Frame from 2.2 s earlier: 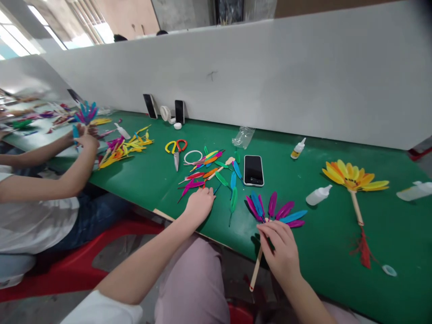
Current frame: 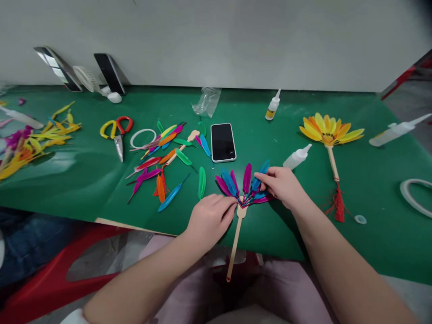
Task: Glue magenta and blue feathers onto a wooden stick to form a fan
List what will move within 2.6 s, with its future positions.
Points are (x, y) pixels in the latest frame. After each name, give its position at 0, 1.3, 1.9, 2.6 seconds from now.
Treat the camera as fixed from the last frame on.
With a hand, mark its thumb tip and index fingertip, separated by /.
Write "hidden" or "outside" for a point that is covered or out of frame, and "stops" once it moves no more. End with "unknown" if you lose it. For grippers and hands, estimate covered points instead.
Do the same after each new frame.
left hand: (235, 205)/(238, 202) (241, 228)/(242, 219) (242, 227)/(246, 209) (242, 227)/(245, 210)
right hand: (255, 172)/(264, 184) (257, 186)/(251, 182) (255, 203)/(243, 200) (252, 206)/(243, 200)

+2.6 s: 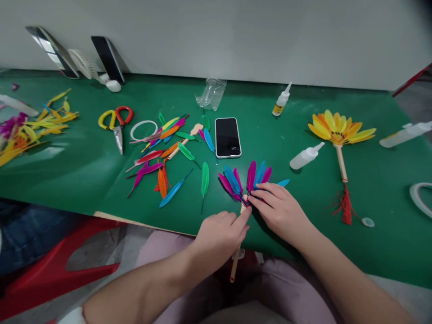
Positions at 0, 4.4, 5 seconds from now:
long blue feather: hidden (158, 116) (225, 157)
left hand: (247, 226)/(250, 209) (156, 131)/(155, 141) (186, 170)/(191, 159)

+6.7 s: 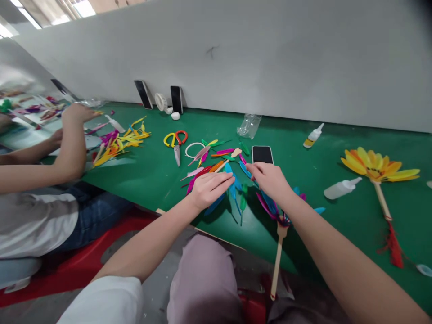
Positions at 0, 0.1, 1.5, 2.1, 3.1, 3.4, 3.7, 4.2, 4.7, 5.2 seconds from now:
long blue feather: (234, 177) (234, 178) (277, 192) (275, 191) (277, 194) (279, 194) stops
blue feather: (232, 187) (233, 188) hidden hidden (240, 180) stops
left hand: (226, 186)/(236, 182) (229, 186)/(239, 182) (282, 192)/(284, 182) (281, 192)/(283, 181) (284, 195)/(286, 183) (284, 180)/(281, 174) (277, 178)/(277, 175) (280, 181)/(283, 171) stops
right hand: (245, 169)/(248, 181) (250, 178)/(248, 189) (305, 224)/(298, 221) (298, 230)/(286, 219) (292, 231)/(281, 218) (291, 230)/(281, 218) (291, 231)/(281, 219) (291, 230)/(281, 218) (291, 230)/(281, 218) (299, 228)/(289, 215)

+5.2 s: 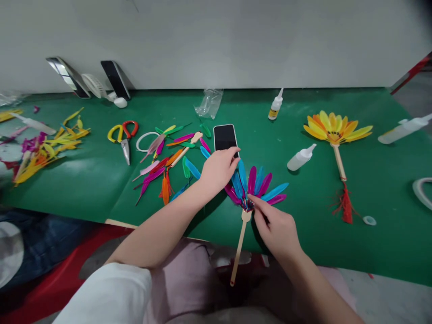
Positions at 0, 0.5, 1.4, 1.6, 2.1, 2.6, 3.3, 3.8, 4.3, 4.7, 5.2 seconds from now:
left hand: (238, 160)/(241, 152) (239, 213)/(246, 205) (240, 215)/(248, 207) (239, 212)/(247, 204) (240, 212)/(247, 202) (244, 211)/(253, 199) (243, 213)/(253, 200) (235, 210)/(253, 189) (234, 211)/(252, 189) (230, 211)/(248, 196) (233, 214)/(252, 201)
right hand: (258, 210)/(248, 198) (260, 219)/(250, 209) (261, 217)/(251, 204) (257, 214)/(248, 201) (255, 216)/(247, 204) (254, 216)/(248, 206) (257, 217)/(248, 205) (258, 212)/(253, 208) (254, 216)/(247, 206) (256, 216)/(249, 206) (261, 214)/(253, 205)

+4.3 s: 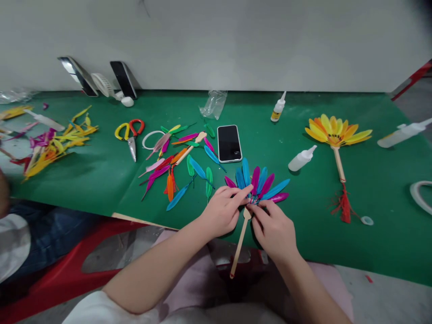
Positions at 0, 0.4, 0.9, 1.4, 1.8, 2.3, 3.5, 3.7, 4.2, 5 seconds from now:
left hand: (237, 207)/(254, 186) (232, 207)/(251, 192) (235, 210)/(254, 198) (238, 210)/(254, 200) (240, 215)/(256, 203) (243, 213)/(256, 203) (248, 214)/(256, 205) (250, 213)/(257, 206) (244, 208)/(246, 204) (229, 203)/(238, 198)
right hand: (255, 213)/(248, 204) (258, 213)/(251, 203) (262, 211)/(254, 203) (261, 212)/(254, 202) (259, 213)/(252, 204) (262, 210)/(254, 202) (266, 204)/(262, 197) (270, 202)/(267, 201) (273, 190)/(271, 202) (261, 177)/(257, 179)

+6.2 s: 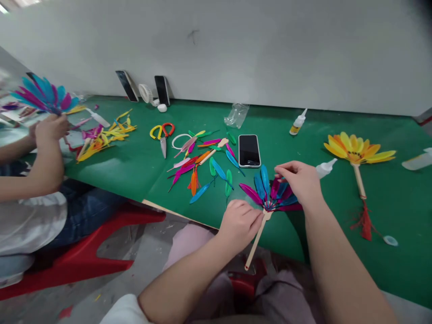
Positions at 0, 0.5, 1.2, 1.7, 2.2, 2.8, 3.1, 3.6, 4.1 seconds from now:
left hand: (263, 217)/(264, 217) (264, 216)/(266, 215) (274, 225)/(276, 215) (274, 225)/(276, 214) (274, 226)/(276, 214) (273, 225)/(276, 213) (274, 225)/(276, 213) (262, 209)/(268, 202) (264, 212)/(263, 210)
right hand: (277, 166)/(277, 169) (280, 163)/(282, 169) (265, 176)/(266, 167) (266, 179)/(265, 165) (270, 179)/(269, 162) (273, 181)/(269, 165) (275, 182)/(268, 170) (287, 178)/(282, 176) (287, 218)/(283, 219)

